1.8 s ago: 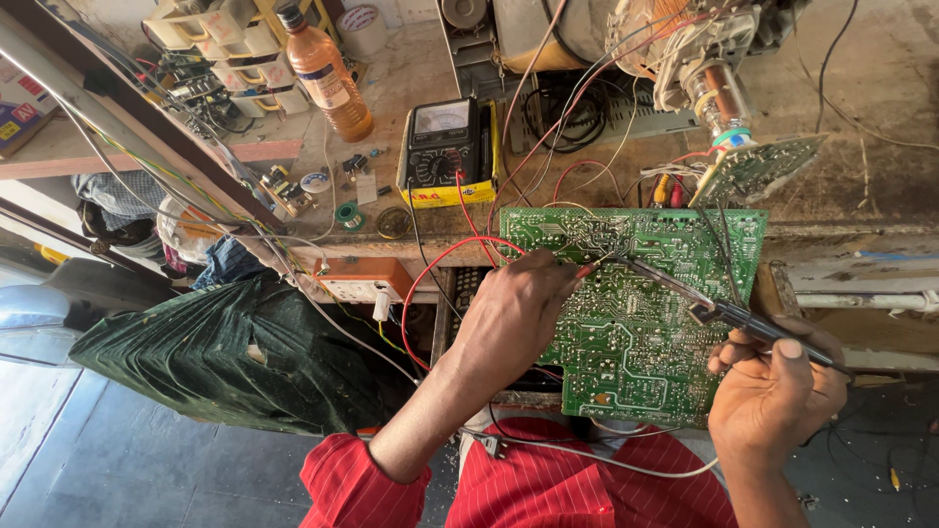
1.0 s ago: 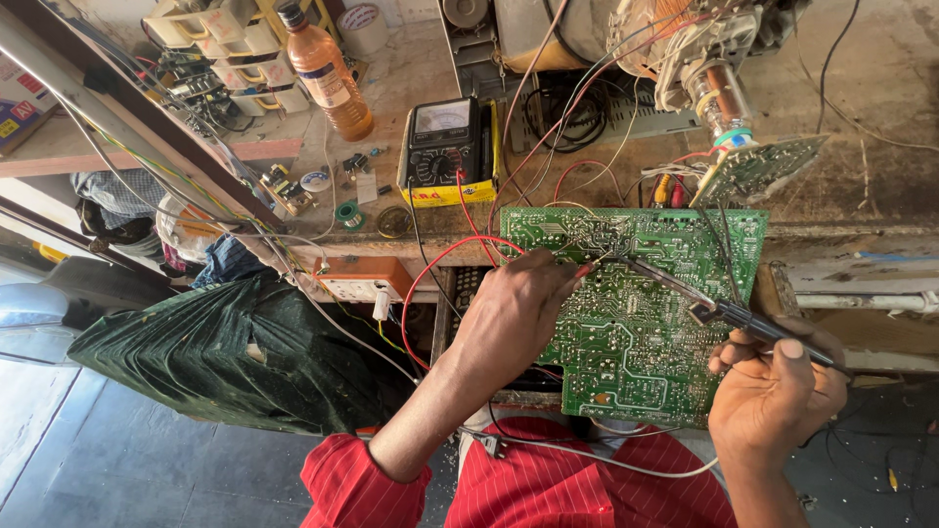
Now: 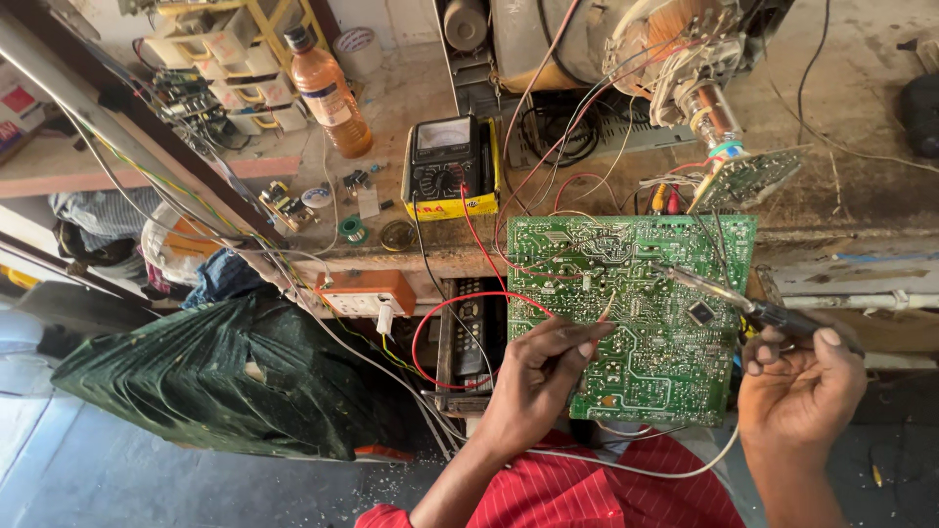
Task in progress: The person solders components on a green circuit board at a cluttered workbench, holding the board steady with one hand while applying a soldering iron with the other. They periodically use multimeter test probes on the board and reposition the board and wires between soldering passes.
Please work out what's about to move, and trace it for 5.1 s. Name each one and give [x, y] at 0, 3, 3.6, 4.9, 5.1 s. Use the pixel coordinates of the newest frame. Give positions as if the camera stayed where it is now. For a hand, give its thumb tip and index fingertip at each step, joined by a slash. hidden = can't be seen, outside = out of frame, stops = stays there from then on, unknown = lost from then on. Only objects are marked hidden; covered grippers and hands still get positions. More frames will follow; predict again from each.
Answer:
black-handled soldering iron: [754, 309] hidden [611, 431] [605, 426] [605, 426]
red multimeter test probe: [596, 329] [373, 267] [447, 451] [456, 449] [458, 447]
left hand: [585, 350]/[606, 324] [386, 274]/[379, 265] [460, 444]/[454, 438] [465, 449]/[461, 442] [469, 451]/[470, 443]
right hand: [829, 345]/[798, 346] [762, 420]/[750, 411] [648, 444]/[635, 428] [640, 438]/[626, 425] [639, 439]/[627, 427]

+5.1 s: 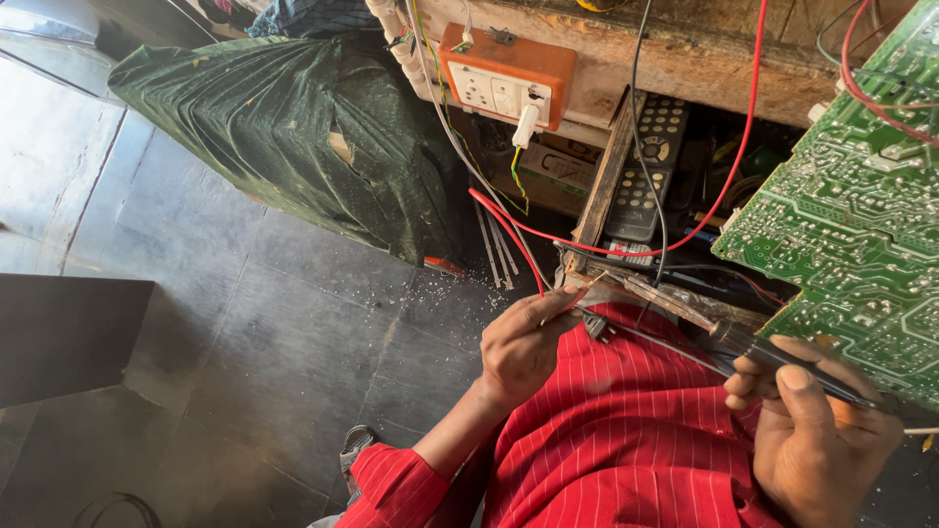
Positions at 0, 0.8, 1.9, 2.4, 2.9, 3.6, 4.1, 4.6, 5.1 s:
black-handled soldering iron: [745, 342] [762, 359] [815, 371] hidden hidden hidden hidden hidden hidden
red multimeter test probe: [560, 307] [565, 313] [552, 296] [608, 259] [705, 293] [913, 304] outside outside outside
left hand: [571, 314]/[578, 308] [570, 337]/[578, 326] [555, 314]/[567, 298] [648, 238]/[655, 212] [745, 256]/[770, 249] [857, 338]/outside [880, 386]/outside [789, 304]/[833, 296] [784, 306]/[833, 299]
right hand: [792, 373]/[776, 352] [814, 391]/[802, 370] [843, 417]/[832, 393] outside outside outside [884, 286]/outside outside outside

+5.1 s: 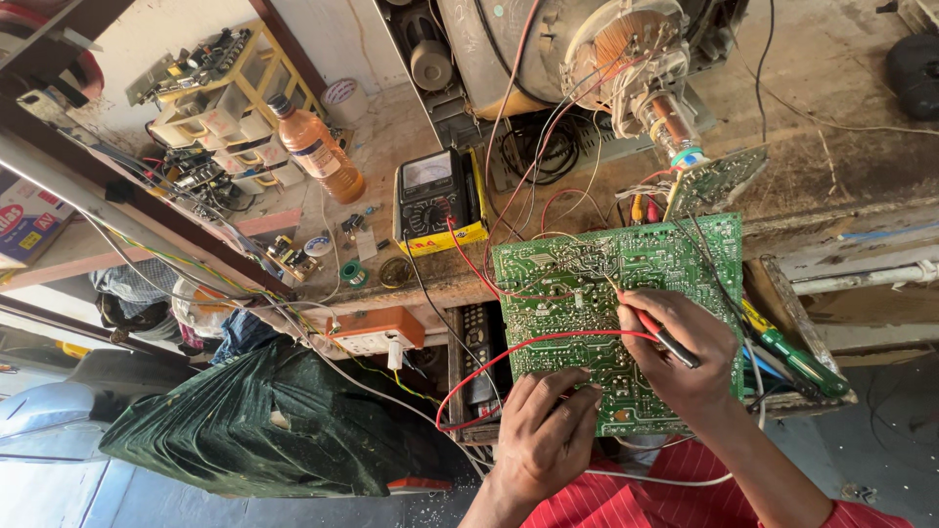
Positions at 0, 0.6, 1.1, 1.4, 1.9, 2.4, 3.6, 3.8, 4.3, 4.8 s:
black-handled soldering iron: hidden hidden hidden hidden hidden outside [858, 244] [821, 253] [757, 242] [760, 243]
red multimeter test probe: [653, 326] [664, 324] [682, 329] [678, 356] [659, 357] [637, 391] [624, 338] [624, 338] [625, 331] [626, 330]
left hand: [590, 403]/[594, 388] [580, 395]/[580, 389] [397, 290]/[384, 269] [404, 306]/[387, 293] [634, 387]/[623, 341] [610, 378]/[617, 363] [622, 340]/[615, 297] [619, 334]/[615, 292] stops
right hand: [620, 312]/[625, 293] [629, 308]/[639, 298] [645, 322]/[653, 307] [645, 346]/[661, 326] [668, 358]/[642, 312] [648, 391]/[636, 357] outside [920, 240]/[887, 263] [822, 235]/[814, 242] [833, 245]/[823, 234]

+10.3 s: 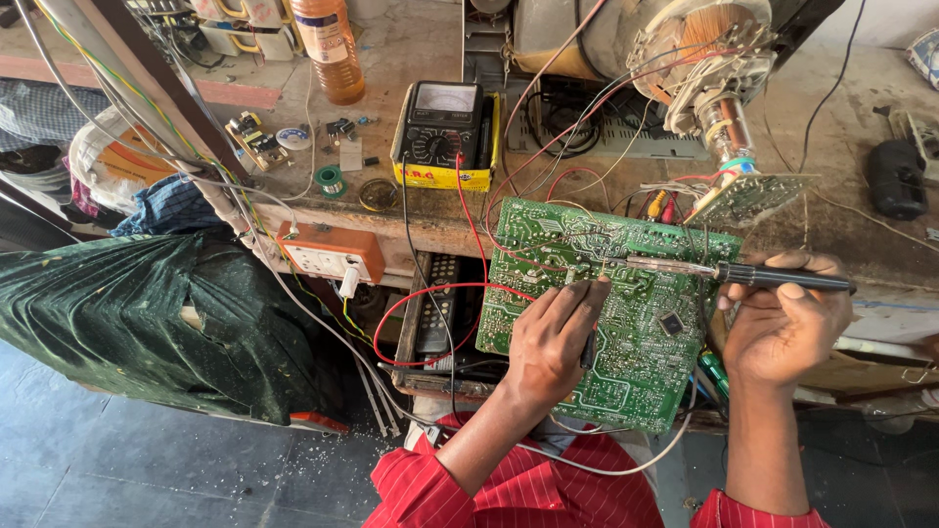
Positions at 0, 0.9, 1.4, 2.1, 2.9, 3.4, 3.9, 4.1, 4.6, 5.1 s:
black-handled soldering iron: [732, 273] [730, 274] [728, 273] [725, 276] [741, 316] [720, 326] [694, 319] stops
red multimeter test probe: [594, 320] [594, 321] [592, 320] [587, 324] [583, 340] [579, 329] [574, 324] stops
left hand: [588, 320]/[603, 274] [584, 319]/[602, 275] [586, 318]/[601, 275] [588, 324]/[598, 278] [590, 318]/[601, 293] [576, 324]/[596, 285] [572, 320]/[593, 280] stops
right hand: [791, 294]/[782, 281] [786, 294]/[778, 283] [786, 295]/[779, 282] [782, 295]/[772, 284] [805, 350]/[784, 331] [773, 377]/[760, 353] [733, 366]/[727, 338] [728, 362]/[723, 336] [741, 355]/[713, 349] [727, 351]/[724, 334]

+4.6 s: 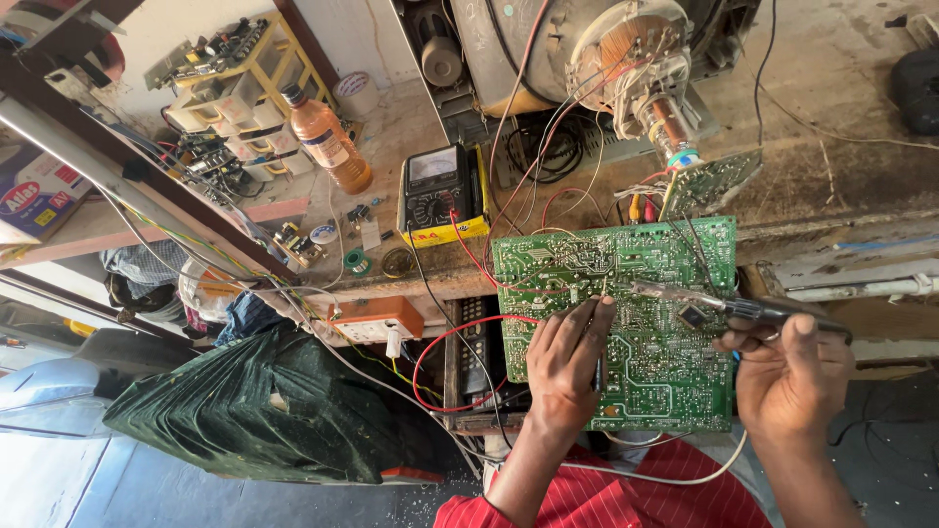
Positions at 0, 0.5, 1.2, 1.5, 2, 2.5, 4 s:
right hand: [801, 327]/[769, 327] [782, 327]/[774, 310] [780, 323]/[772, 307] [779, 321]/[769, 305] [779, 322]/[770, 304] stops

